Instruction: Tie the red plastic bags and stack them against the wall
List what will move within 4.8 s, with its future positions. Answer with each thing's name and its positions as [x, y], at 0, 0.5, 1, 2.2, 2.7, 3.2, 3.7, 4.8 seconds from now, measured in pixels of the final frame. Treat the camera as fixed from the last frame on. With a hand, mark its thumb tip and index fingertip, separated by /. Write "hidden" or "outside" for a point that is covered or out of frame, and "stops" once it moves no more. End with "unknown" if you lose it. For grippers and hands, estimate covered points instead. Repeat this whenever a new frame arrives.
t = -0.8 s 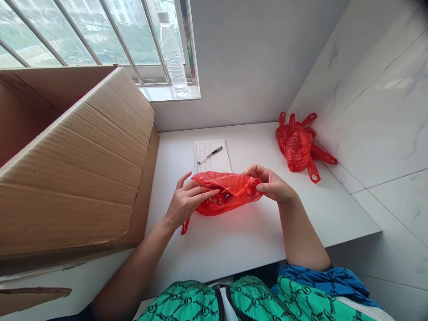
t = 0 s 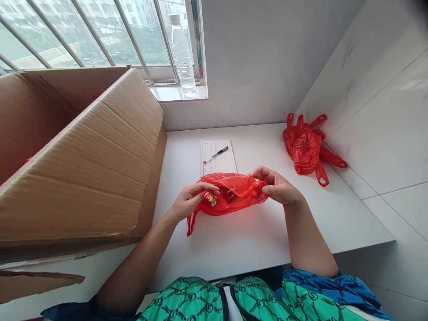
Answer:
red plastic bag of snacks: [231, 193] [230, 194] [230, 193] [218, 201] [217, 207] [219, 201] [217, 206] [222, 210]
left hand: [207, 192]/[218, 192] [205, 194]/[219, 196] [206, 190]/[218, 190] [189, 158]/[172, 126] [188, 165]/[228, 173] [203, 160]/[205, 159] [208, 163]/[223, 163] [224, 205]/[224, 184]
right hand: [261, 190]/[252, 178] [261, 190]/[252, 178] [259, 190]/[251, 179] [278, 122]/[262, 130] [204, 179]/[197, 159] [223, 153]/[214, 155] [223, 174]/[218, 179] [222, 215]/[216, 184]

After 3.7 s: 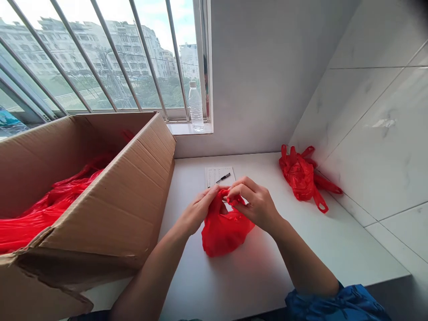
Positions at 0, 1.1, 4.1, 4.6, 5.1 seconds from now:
red plastic bag of snacks: [226, 230] [229, 237] [115, 146] stops
red plastic bag of snacks: [302, 179] [302, 179] [302, 179] [310, 170] [268, 182]
left hand: [221, 186]/[232, 187] [232, 230]/[231, 208] unknown
right hand: [233, 197]/[229, 200] [230, 241]/[224, 207] [236, 209]/[235, 214] [304, 175]/[305, 173] [278, 173]/[273, 173]

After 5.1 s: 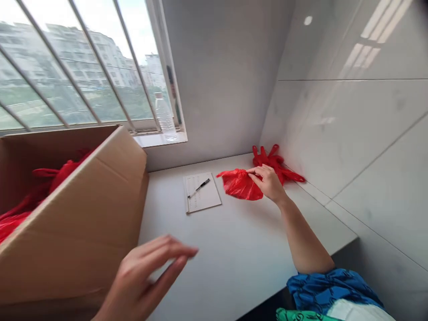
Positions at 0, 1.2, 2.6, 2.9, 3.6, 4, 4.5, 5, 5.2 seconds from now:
red plastic bag of snacks: [241, 185] [207, 220] [215, 227] [214, 226] [215, 224] [214, 223] [214, 221] [212, 220] [210, 222]
dark red snack packet: hidden hidden hidden [219, 231] [217, 213] [215, 216] [215, 220] [211, 219] hidden
right hand: [250, 174]/[246, 175] [214, 212]/[213, 203] [231, 228]/[236, 230] [226, 231]/[219, 222] [219, 212]/[219, 222] [218, 210]/[225, 224] [218, 209]/[222, 222] [217, 219]/[213, 219] [220, 218]/[215, 217]

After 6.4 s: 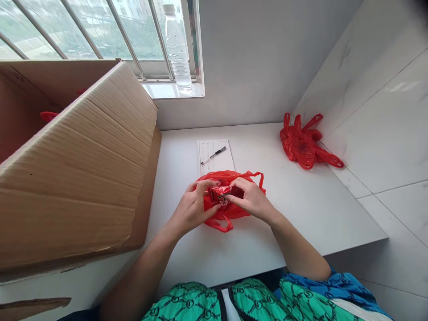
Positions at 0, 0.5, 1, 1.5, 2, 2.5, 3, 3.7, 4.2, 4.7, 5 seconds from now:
red plastic bag of snacks: [226, 199] [224, 196] [226, 196] [226, 196] [228, 195] [222, 195] [224, 194] [228, 195] [227, 197] [215, 189] [214, 199]
red snack packet with black-and-white label: [220, 192] [227, 203] [227, 203] [227, 203] [227, 203] [227, 203] [227, 203] [227, 203] [227, 203] hidden hidden
left hand: [218, 203]/[216, 189] [216, 194]/[216, 184] [218, 191]/[217, 185] [212, 190]/[218, 188] [215, 195]/[219, 192] [208, 188]/[212, 182] [204, 192]/[206, 189] [216, 196]/[216, 189] [193, 184]/[195, 187] [165, 133]/[169, 119] [194, 148]/[216, 147]
right hand: [226, 196]/[232, 197] [237, 188]/[232, 187] [235, 192]/[231, 181] [232, 186]/[227, 182] [247, 176]/[242, 176] [231, 191]/[226, 181] [242, 183]/[239, 182] [252, 172]/[249, 167] [264, 167]/[266, 171] [265, 129]/[261, 120] [208, 175]/[210, 140]

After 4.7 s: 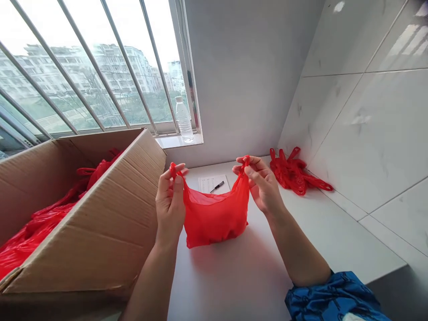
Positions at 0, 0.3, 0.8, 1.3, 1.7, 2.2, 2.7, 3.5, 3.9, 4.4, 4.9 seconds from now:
red plastic bag of snacks: [216, 217] [216, 226] [216, 229] [218, 228] [218, 225] [217, 229] [220, 230] [224, 234] stops
left hand: [181, 178]/[183, 168] [200, 186]/[216, 183] [211, 196]/[225, 196] [218, 205]/[224, 196] [211, 194]/[214, 189] [216, 197]/[220, 191] [195, 209]/[196, 210] [221, 235]/[220, 216] stops
right hand: [247, 168]/[244, 162] [211, 206]/[211, 178] [211, 204]/[211, 181] [218, 188]/[212, 190] [222, 187]/[216, 199] [218, 198]/[219, 197] [261, 228]/[267, 233] [220, 242]/[217, 212] stops

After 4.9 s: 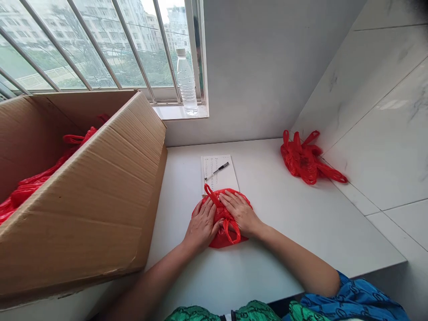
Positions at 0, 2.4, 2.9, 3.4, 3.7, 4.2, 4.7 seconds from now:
red plastic bag of snacks: [224, 218] [61, 144] stops
red plastic bag with loop handles: [300, 160] [300, 160] [295, 152] [284, 157] [252, 179] [227, 206] [227, 204]
right hand: [220, 223]/[218, 197] [258, 215]/[255, 219] [295, 157]/[295, 154] [287, 163]/[286, 166] [261, 176]/[255, 174] [239, 199]/[235, 195] [226, 209]/[226, 189]

